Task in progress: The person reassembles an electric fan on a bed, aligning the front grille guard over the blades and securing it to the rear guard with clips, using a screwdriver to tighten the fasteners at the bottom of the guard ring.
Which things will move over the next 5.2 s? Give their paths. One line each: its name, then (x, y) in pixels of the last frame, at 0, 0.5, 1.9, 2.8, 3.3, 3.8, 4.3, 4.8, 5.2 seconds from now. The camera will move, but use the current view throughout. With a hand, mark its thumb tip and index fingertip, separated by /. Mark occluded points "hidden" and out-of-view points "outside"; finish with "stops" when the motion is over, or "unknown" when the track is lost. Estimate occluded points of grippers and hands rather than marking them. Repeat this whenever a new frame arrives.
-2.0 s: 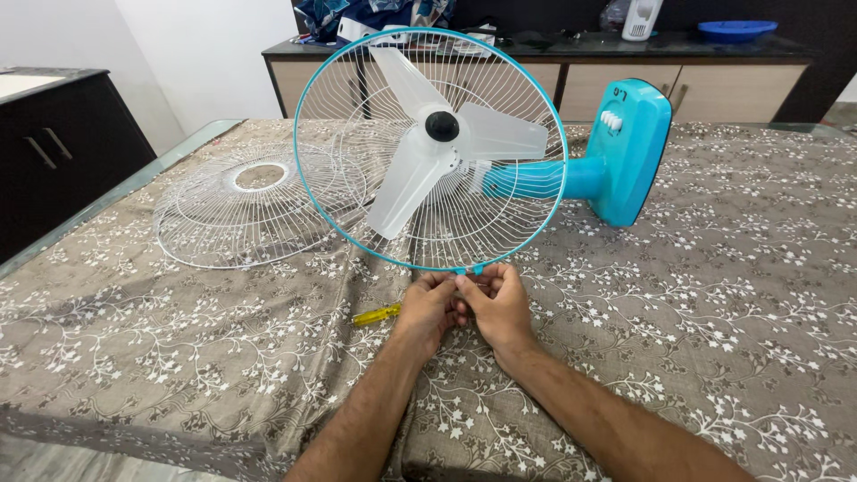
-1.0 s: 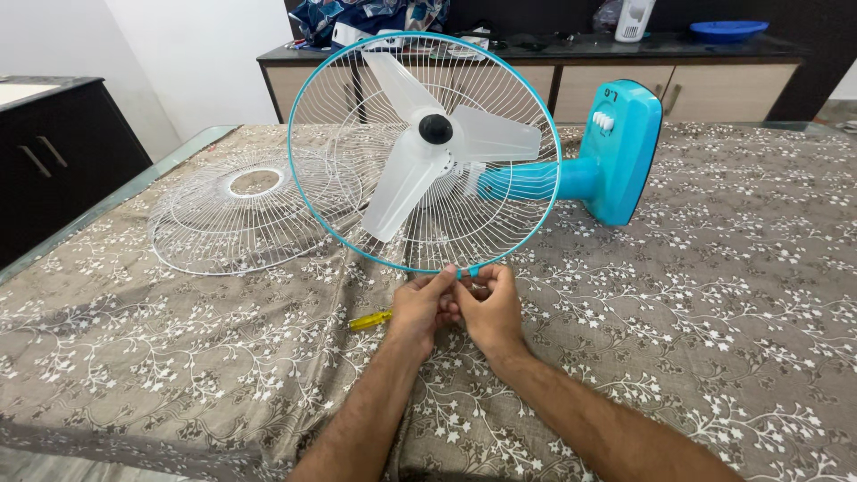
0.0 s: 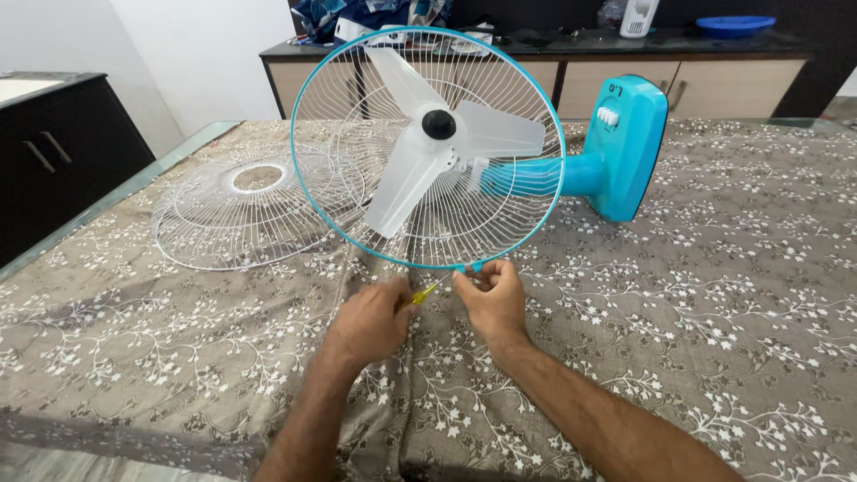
teal plastic guard ring: (428, 149) (430, 151) (463, 200) (443, 225) (431, 229) (432, 210) (434, 230) (427, 207) (423, 210)
yellow screwdriver: (420, 295) (430, 282) (366, 324) stops
teal table fan with white blades: (474, 166) (474, 167) (477, 183) stops
left hand: (412, 310)/(406, 307) (418, 289)/(418, 286) (357, 259)/(353, 243) (319, 247)/(324, 245) (298, 234)/(300, 235) (291, 216)/(261, 186) (289, 187)/(285, 176) (279, 148)/(277, 145) (282, 134)/(279, 137)
right hand: (456, 275)/(475, 269) (461, 270)/(467, 269) (495, 273)/(495, 280) (545, 201)/(571, 192) (563, 183)/(570, 178) (580, 186)/(580, 188) (569, 170)/(576, 169) (567, 150)/(570, 147) (555, 140)/(560, 136)

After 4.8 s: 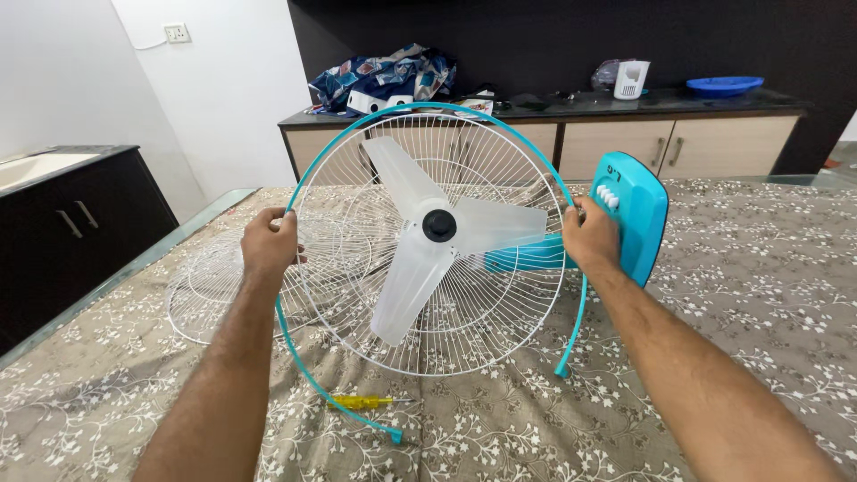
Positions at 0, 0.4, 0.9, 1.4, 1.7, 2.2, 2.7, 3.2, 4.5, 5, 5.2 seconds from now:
teal plastic guard ring: (433, 268) (429, 271) (429, 278) (429, 280) (430, 282) (428, 282) (428, 287) (431, 286) (434, 260) (435, 246) (434, 244)
left hand: (291, 215)/(289, 212) (294, 203)/(291, 205) (299, 201)/(295, 200) (300, 209)/(297, 206) (303, 207)/(300, 209) (297, 208)/(293, 208) (298, 212)/(295, 215) (301, 215)/(295, 215) (302, 273)/(299, 274) (312, 259)/(306, 270) (317, 300)/(307, 296)
right hand: (568, 209)/(572, 206) (556, 201)/(561, 197) (552, 200)/(561, 195) (552, 200)/(559, 201) (552, 200)/(559, 203) (552, 202)/(559, 207) (550, 202)/(557, 206) (550, 202)/(556, 207) (559, 236)/(568, 244) (559, 258)/(558, 267) (560, 260)/(563, 263)

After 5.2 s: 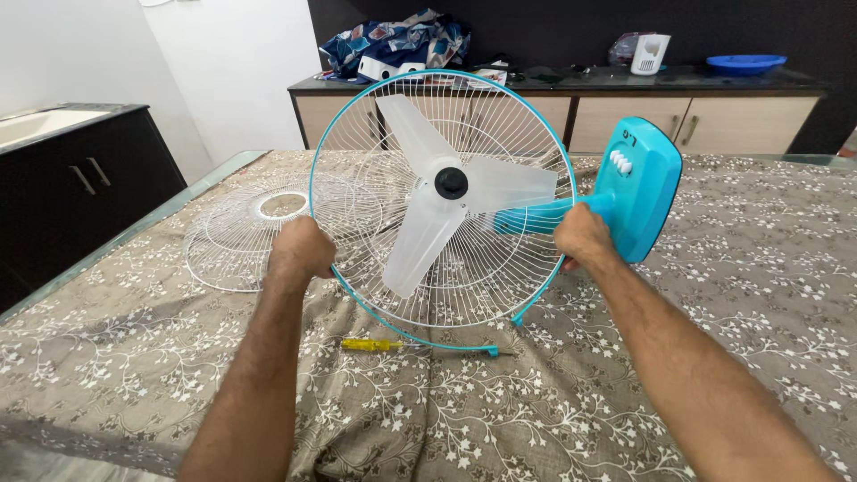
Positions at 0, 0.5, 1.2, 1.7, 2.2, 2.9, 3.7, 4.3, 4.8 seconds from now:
teal plastic guard ring: (442, 212) (444, 205) (444, 194) (442, 188) (441, 184) stops
left hand: (326, 262)/(316, 257) (355, 276)/(356, 292) (374, 274)/(370, 281) (411, 284)/(420, 296) (407, 281)/(415, 291) (408, 274)/(405, 283) (478, 284)/(481, 295) (475, 276)/(483, 287) (475, 279)/(493, 291)
right hand: (566, 232)/(569, 235) (558, 242)/(559, 252) (554, 245)/(551, 253) (537, 252)/(525, 263) (521, 263)/(510, 297) (482, 300)/(492, 309) (490, 301)/(502, 309) (499, 284)/(494, 295) (500, 289)/(497, 298)

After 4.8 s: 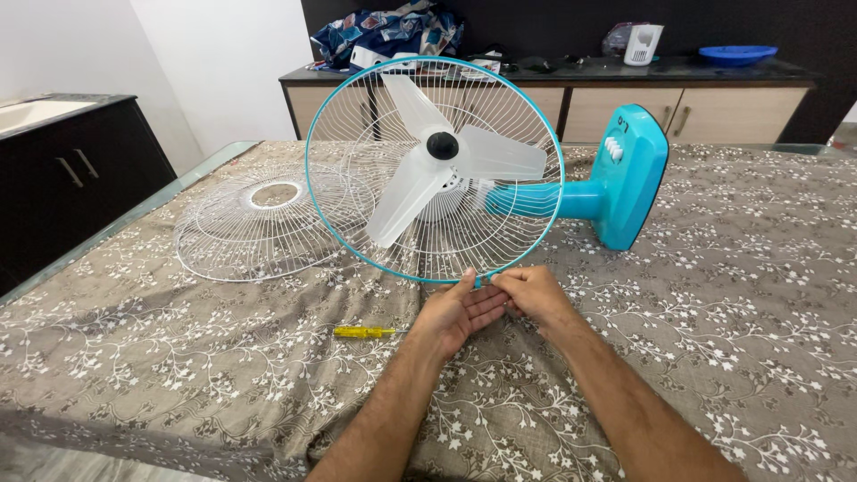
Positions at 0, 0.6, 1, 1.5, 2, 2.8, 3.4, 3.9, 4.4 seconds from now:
left hand: (469, 270)/(487, 281) (470, 271)/(477, 282) (470, 272)/(473, 281) (471, 270)/(474, 282) (460, 281)/(466, 286) (467, 286)/(468, 284) (469, 288)/(473, 284) (471, 286)/(477, 282) (470, 282)/(470, 280)
right hand: (494, 279)/(491, 288) (495, 280)/(492, 286) (490, 287)/(494, 290) (479, 289)/(499, 294) stops

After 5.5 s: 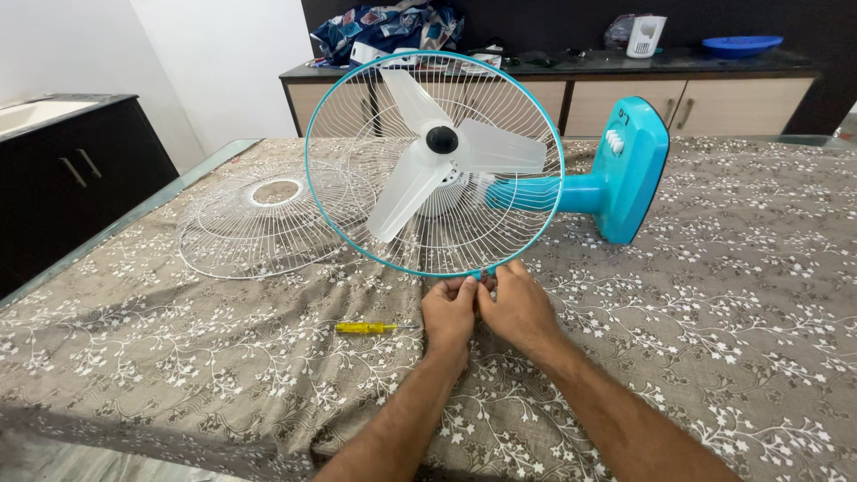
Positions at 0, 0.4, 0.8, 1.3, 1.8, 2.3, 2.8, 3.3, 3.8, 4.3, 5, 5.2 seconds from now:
left hand: (471, 278)/(471, 279) (477, 283)/(480, 283) (470, 277)/(473, 275) (473, 271)/(481, 267) (474, 272)/(486, 270) (474, 271)/(488, 270) (471, 276)/(486, 274) (458, 272)/(465, 273) (449, 271)/(456, 275) stops
right hand: (480, 285)/(495, 286) (480, 285)/(500, 281) (478, 285)/(496, 283) (485, 287)/(500, 274) (485, 287)/(505, 276) (503, 262)/(504, 264) (511, 269)/(509, 268) (536, 263)/(534, 261) (520, 303)/(520, 271) (579, 287)/(563, 270) (562, 327)/(567, 323) (521, 294)/(524, 296)

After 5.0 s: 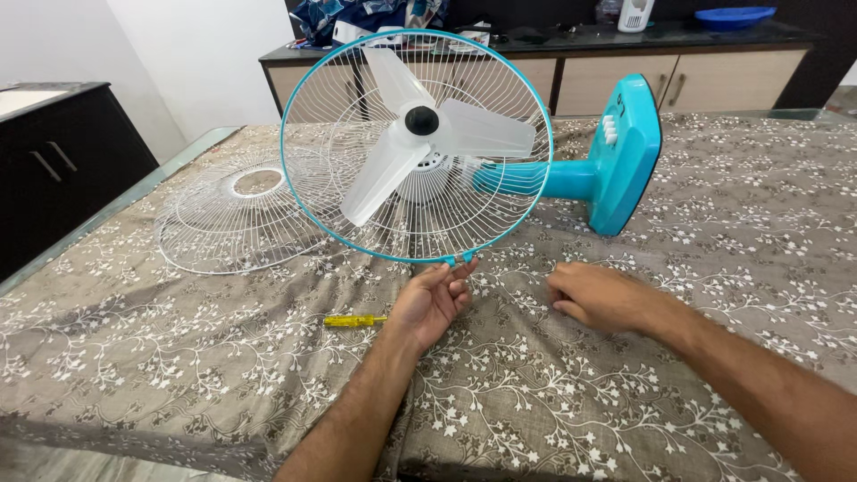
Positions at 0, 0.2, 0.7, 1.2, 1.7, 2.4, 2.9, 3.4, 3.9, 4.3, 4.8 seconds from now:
yellow screwdriver: (356, 321) (356, 321) (356, 321) (356, 321) (356, 321) (356, 321) (356, 321) (389, 304) (423, 286) (416, 275) (418, 271)
left hand: (444, 263)/(448, 266) (446, 263)/(452, 266) (453, 265)/(464, 264) (454, 262)/(470, 264) (452, 261)/(466, 266) (458, 259)/(465, 262) (461, 258)/(464, 266) (407, 303)/(399, 286) (416, 288)/(414, 285) (402, 278)/(405, 278) (408, 272)/(410, 273)
right hand: (556, 310)/(560, 306) (514, 279)/(517, 281) (485, 254)/(481, 260) (486, 255)/(482, 258) (484, 257)/(481, 259) (470, 261)/(487, 254) stops

